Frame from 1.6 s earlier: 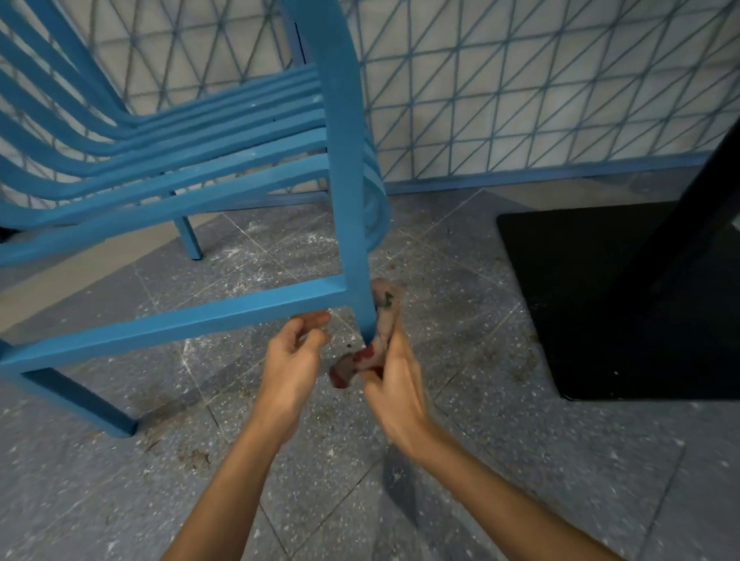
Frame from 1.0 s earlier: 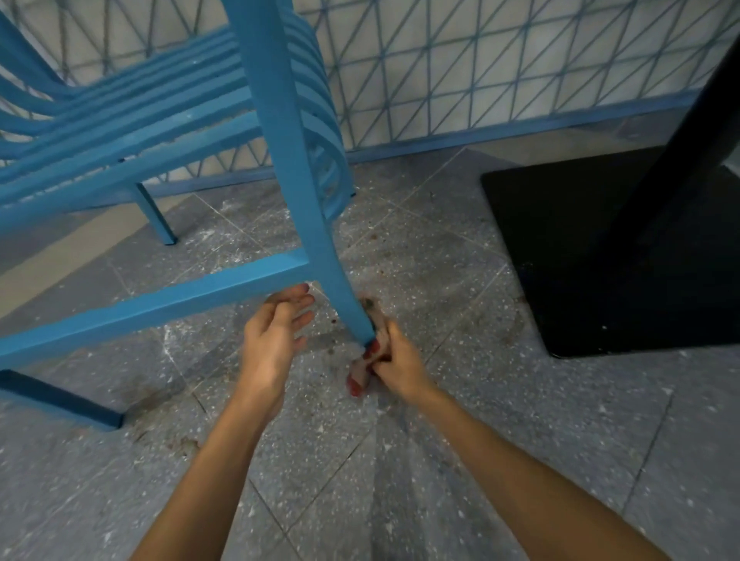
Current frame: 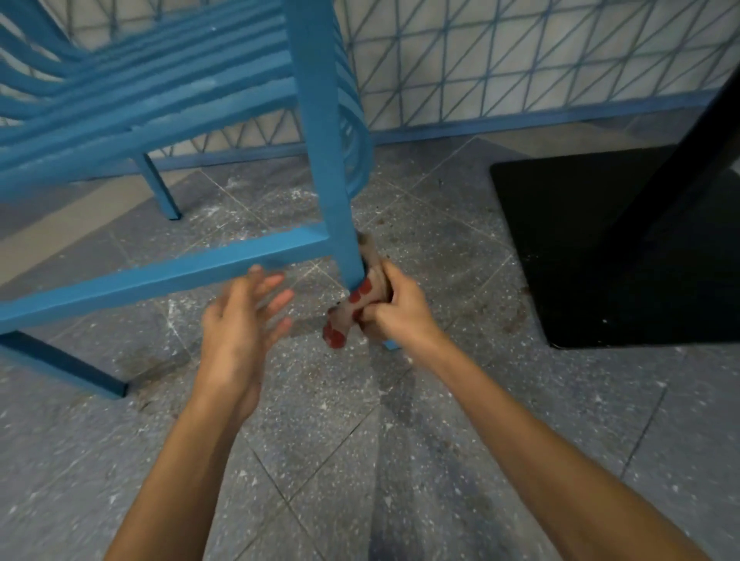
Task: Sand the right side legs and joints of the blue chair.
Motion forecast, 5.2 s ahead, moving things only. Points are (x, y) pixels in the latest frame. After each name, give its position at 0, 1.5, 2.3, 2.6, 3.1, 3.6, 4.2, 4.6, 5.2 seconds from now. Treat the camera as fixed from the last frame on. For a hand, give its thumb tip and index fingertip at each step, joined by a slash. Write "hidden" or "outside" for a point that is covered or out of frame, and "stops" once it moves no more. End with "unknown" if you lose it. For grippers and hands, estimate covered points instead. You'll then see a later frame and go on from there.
red floral sanding cloth: (361, 295) (288, 270) (279, 218) (273, 213) (207, 277) (181, 324) (244, 328) (390, 308) (416, 195)
blue slatted armchair: (173, 93) (173, 93) (164, 89) (156, 90) (132, 111) (135, 107) (145, 104) (89, 98) (89, 98)
left hand: (255, 272)/(270, 266) (125, 342)/(124, 328) (157, 235)/(124, 236) (157, 233)/(119, 227) outside outside outside (6, 265)/outside (332, 11)/(311, 5)
right hand: (363, 315)/(361, 266) (296, 279)/(276, 261) (283, 172)/(255, 185) (278, 159)/(254, 164) (210, 213)/(192, 212) (178, 254)/(153, 256) (235, 257)/(190, 281) (391, 255)/(365, 279) (414, 160)/(439, 123)

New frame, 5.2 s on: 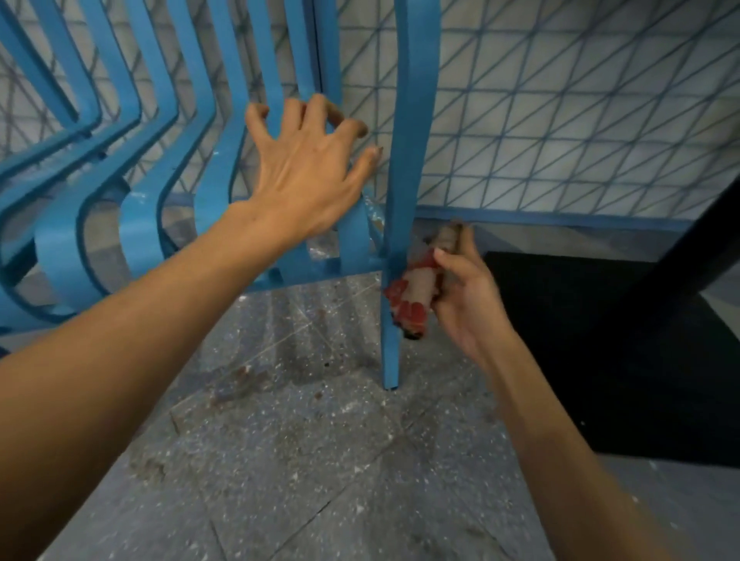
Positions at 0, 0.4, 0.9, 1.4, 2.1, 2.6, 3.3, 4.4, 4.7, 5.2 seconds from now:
red floral sanding cloth: (420, 287) (374, 295) (370, 340) (372, 377) (383, 296) (378, 358) (372, 357) (369, 378) (363, 385) (364, 395)
left hand: (374, 143)/(356, 129) (358, 167)/(338, 133) (354, 161)/(342, 124) (364, 170)/(354, 138) (365, 170)/(355, 130) (370, 173)/(353, 130) (388, 341)/(373, 347) (386, 385)/(383, 386) (384, 394)/(381, 387) (385, 407)/(384, 401)
right hand: (423, 260)/(447, 228) (384, 283)/(419, 241) (382, 296)/(394, 267) (382, 372)/(388, 326) (372, 306)/(398, 279) (380, 369)/(399, 350) (381, 361)/(377, 338) (368, 304)/(376, 284) stops

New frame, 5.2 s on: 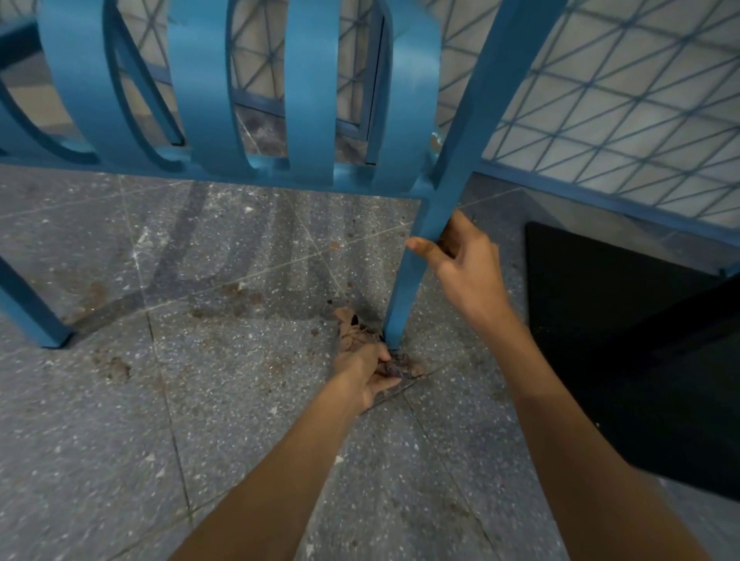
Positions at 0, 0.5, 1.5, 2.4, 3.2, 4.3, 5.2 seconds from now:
red floral sanding cloth: (367, 342) (345, 332) (389, 305) (393, 306) (445, 246) (388, 348) (399, 333)
left hand: (388, 360)/(387, 353) (370, 349)/(367, 338) (394, 332)/(388, 299) (407, 325)/(395, 298) (373, 261)/(390, 227) (388, 240)/(400, 235) (400, 250)/(408, 241)
right hand: (407, 238)/(420, 215) (406, 237)/(420, 213) (437, 212)/(423, 194) (428, 281)/(416, 264) (444, 266)/(477, 208) (396, 340)/(403, 321) (409, 334)/(406, 304)

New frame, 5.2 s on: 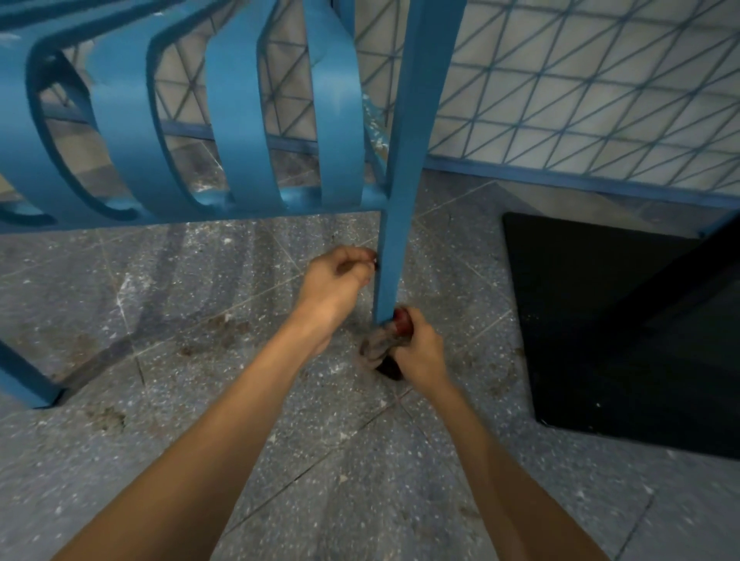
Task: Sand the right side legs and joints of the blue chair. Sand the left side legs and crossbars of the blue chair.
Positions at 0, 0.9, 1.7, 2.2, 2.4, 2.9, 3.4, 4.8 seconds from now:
red floral sanding cloth: (386, 342) (388, 255) (214, 319) (260, 215) (236, 185) (235, 203) (102, 249) outside
blue slatted armchair: (145, 46) (76, 11) outside outside outside outside (36, 5) outside
left hand: (369, 262)/(377, 253) (255, 188)/(275, 210) outside/(32, 229) (149, 312)/(128, 283) (158, 281)/(120, 287) (69, 344)/(59, 348) outside outside
right hand: (396, 342)/(389, 313) (393, 261)/(389, 214) (222, 324)/(217, 275) (269, 208)/(244, 187) (241, 193)/(228, 170) (236, 214)/(207, 185) (108, 268)/(113, 228) outside

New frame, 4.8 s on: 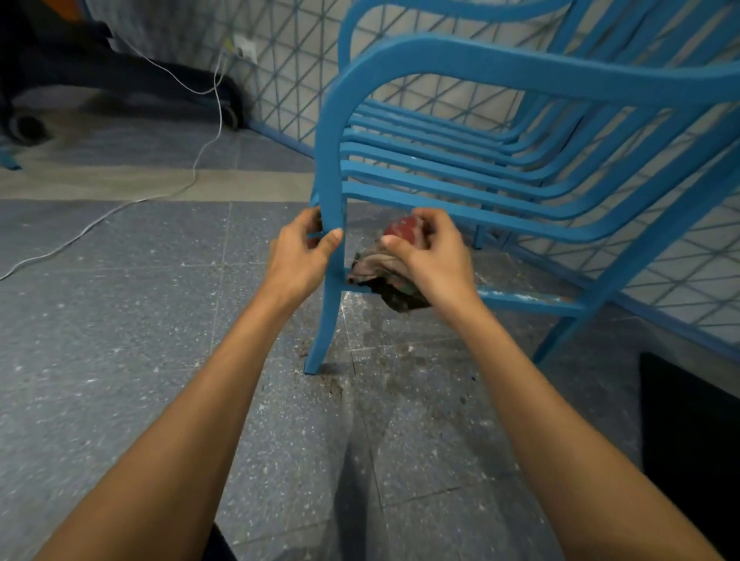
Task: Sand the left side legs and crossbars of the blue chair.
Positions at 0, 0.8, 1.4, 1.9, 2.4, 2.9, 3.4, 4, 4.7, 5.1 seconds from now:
red floral sanding cloth: (390, 268) (411, 266) (419, 290) (399, 300) (348, 303) (421, 302) (439, 307) (454, 312) (456, 309) (448, 333)
blue slatted armchair: (474, 162) (474, 162) (474, 162) (474, 162) (474, 162) (474, 162) (474, 162) (474, 162) (467, 163) (466, 178)
left hand: (341, 228)/(337, 209) (338, 230)/(335, 213) (338, 230)/(334, 212) (340, 230)/(336, 211) (333, 263)/(336, 239) (328, 272)/(334, 247) (333, 266)/(335, 241) (344, 253)/(338, 242) (418, 280)/(405, 272) (390, 308)/(392, 290)
right hand: (382, 237)/(409, 212) (408, 272)/(417, 239) (410, 283)/(405, 273) (399, 289)/(392, 271) (351, 261)/(351, 251) (423, 270)/(419, 265) (449, 269)/(453, 276) (454, 284)/(449, 279) (446, 279)/(453, 281) (443, 301)/(451, 304)

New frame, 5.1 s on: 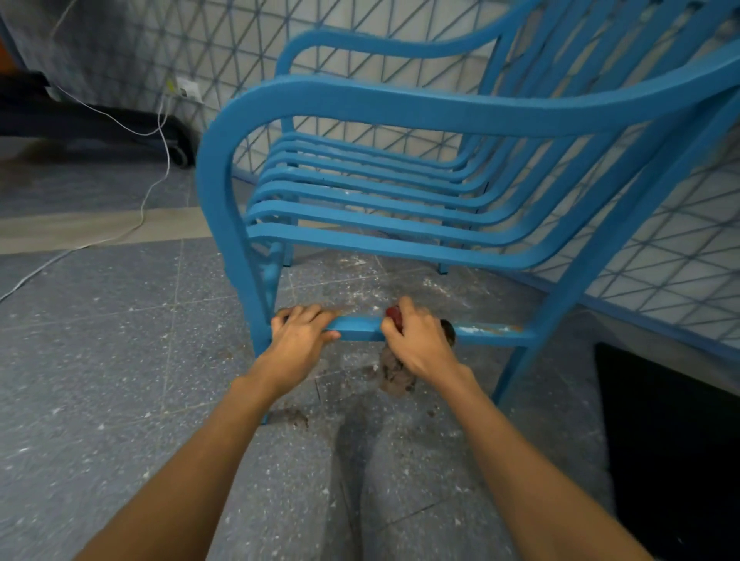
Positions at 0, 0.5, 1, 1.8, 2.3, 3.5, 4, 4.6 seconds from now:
red floral sanding cloth: (397, 348) (420, 355) (398, 366) (444, 367) (410, 369) (486, 387) (493, 413) (483, 428)
left hand: (337, 331)/(339, 311) (326, 339)/(316, 325) (326, 335)/(326, 318) (323, 334)/(325, 318) stops
right hand: (388, 317)/(397, 319) (416, 347)/(415, 334) (393, 347)/(395, 332) (443, 358)/(437, 337) (403, 348)/(406, 327) (495, 344)/(484, 332) (514, 384)/(510, 352) (501, 391)/(495, 353)

